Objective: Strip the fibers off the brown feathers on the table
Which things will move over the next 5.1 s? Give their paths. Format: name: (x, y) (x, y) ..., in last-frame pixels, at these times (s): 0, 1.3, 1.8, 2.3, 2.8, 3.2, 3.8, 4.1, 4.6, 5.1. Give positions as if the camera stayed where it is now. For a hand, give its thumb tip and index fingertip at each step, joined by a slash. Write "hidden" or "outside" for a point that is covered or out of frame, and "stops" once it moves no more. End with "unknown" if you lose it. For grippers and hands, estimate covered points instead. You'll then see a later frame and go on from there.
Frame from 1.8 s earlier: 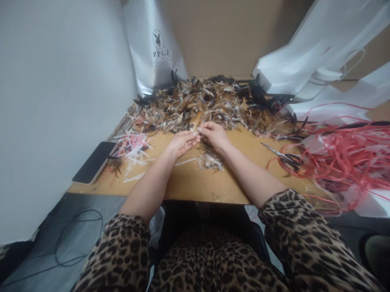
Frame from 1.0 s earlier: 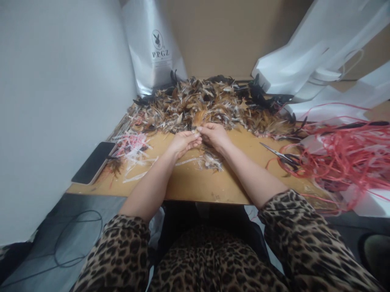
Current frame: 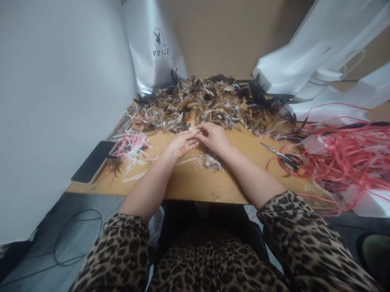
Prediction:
bunch of brown feathers: (193, 121) (191, 118) (190, 119) (195, 122) (198, 122) (183, 116) (183, 115) (183, 115) (195, 123) (192, 122)
small brown feather: hidden (209, 141) (206, 125) (202, 125) hidden hidden hidden hidden hidden hidden
brown feather with white fluff: hidden hidden hidden hidden hidden hidden hidden (215, 123) (210, 128) (210, 132)
left hand: (197, 131)/(198, 131) (196, 130)/(196, 131) (195, 131)/(196, 131) (199, 135)/(201, 134) (201, 135)/(200, 136) (190, 127)/(191, 128) (191, 127)/(190, 127) (191, 127)/(191, 127) (200, 136)/(200, 136) (197, 134)/(197, 134)
right hand: (197, 134)/(196, 130) (212, 145)/(214, 144) (205, 128)/(211, 129) (201, 126)/(206, 129) (201, 126)/(205, 128) (209, 129)/(208, 131) (211, 125)/(209, 125) (218, 112)/(221, 116) (209, 121)/(215, 123) (208, 123)/(211, 123)

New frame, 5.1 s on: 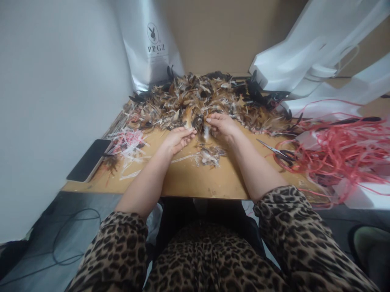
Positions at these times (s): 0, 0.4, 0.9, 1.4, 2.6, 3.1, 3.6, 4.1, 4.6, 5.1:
bunch of brown feathers: (188, 118) (196, 123) (190, 119) stops
brown feather with white fluff: (206, 129) (202, 132) (198, 127) (195, 125) (196, 123) (196, 121) (196, 122) (195, 119) stops
left hand: (194, 131)/(193, 131) (200, 137)/(198, 137) (195, 130)/(194, 132) (193, 127)/(191, 129) (195, 129)/(195, 131) (196, 128)/(194, 131) (195, 129)/(194, 130) (194, 128)/(193, 130) stops
right hand: (204, 119)/(207, 120) (202, 123)/(203, 122) (203, 123)/(204, 120) (196, 131)/(200, 131) (198, 123)/(200, 125) (195, 127)/(199, 128) (195, 126)/(201, 129) (197, 122)/(201, 122) (201, 116)/(205, 119) (198, 120)/(201, 121)

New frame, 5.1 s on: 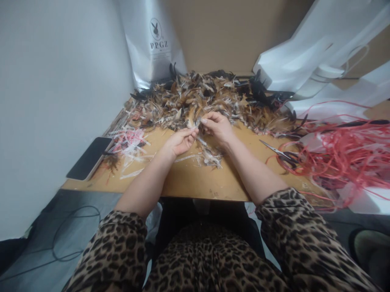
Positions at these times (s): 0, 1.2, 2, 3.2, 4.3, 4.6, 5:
thin brown feather: hidden hidden hidden (203, 130) (205, 121) (203, 118) (203, 115)
right hand: (201, 120)/(204, 121) (197, 124)/(200, 125) (197, 123)/(201, 126) (205, 133)/(205, 134) (202, 124)/(207, 126) (200, 121)/(205, 124) (200, 123)/(202, 125)

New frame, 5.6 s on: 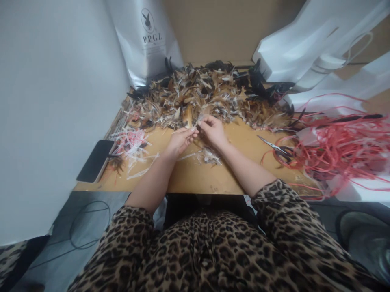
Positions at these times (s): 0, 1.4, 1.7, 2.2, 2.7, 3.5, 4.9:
left hand: (196, 128)/(196, 130) (196, 133)/(195, 133) (192, 137)/(197, 136) (197, 131)/(196, 133) (192, 136)/(196, 136) (193, 131)/(196, 127) (197, 129)/(198, 131)
right hand: (198, 122)/(201, 125) (194, 132)/(193, 133) (192, 132)/(193, 134) (197, 126)/(195, 127) (193, 131)/(193, 133) (197, 123)/(198, 124) (195, 126)/(198, 125)

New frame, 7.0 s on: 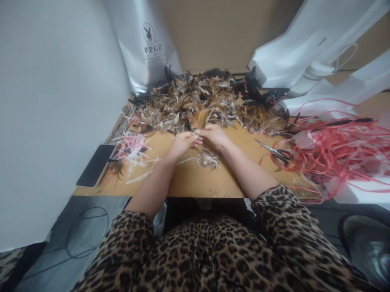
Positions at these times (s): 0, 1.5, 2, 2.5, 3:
bunch of brown feathers: (199, 121) (190, 117) (182, 117) stops
left hand: (200, 137)/(201, 138) (195, 130)/(196, 133) (190, 128)/(191, 129) stops
right hand: (194, 131)/(201, 135) (197, 131)/(198, 130) (204, 141)/(202, 144) (203, 129)/(205, 129) (206, 134)/(206, 132)

